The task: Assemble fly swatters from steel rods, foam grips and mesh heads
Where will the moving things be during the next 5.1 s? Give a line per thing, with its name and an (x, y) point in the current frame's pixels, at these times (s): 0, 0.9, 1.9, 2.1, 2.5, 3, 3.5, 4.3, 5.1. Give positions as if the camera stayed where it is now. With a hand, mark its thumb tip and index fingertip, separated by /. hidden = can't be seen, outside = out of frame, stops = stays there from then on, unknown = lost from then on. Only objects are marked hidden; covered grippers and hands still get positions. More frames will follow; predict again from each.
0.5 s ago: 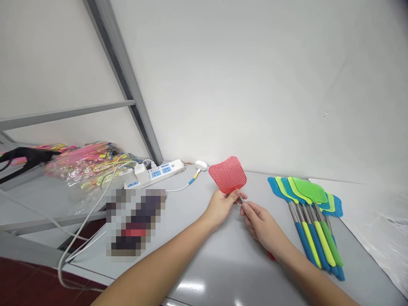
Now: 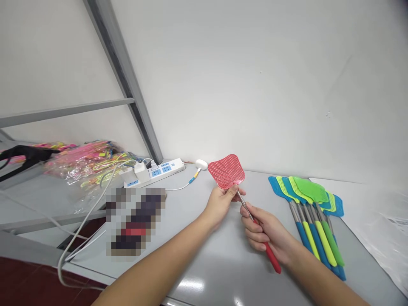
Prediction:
red telescopic fly swatter: (244, 205) (241, 199) (246, 207) (243, 201) (224, 195) (231, 184) (211, 178) (212, 174) (210, 190)
left hand: (237, 183)/(244, 193) (229, 177)/(236, 183) (245, 190)/(250, 200) (233, 178)/(238, 187) (202, 164)/(210, 169) (244, 191)/(251, 199) (199, 163)/(208, 169) (231, 186)/(248, 198) (193, 171)/(205, 185)
right hand: (246, 203)/(245, 217) (245, 210)/(250, 221) (247, 201)/(245, 215) (245, 201)/(244, 217) (240, 213)/(243, 230) (248, 205)/(246, 213) (243, 212)/(249, 226) (247, 207)/(253, 218) (302, 261)/(307, 274)

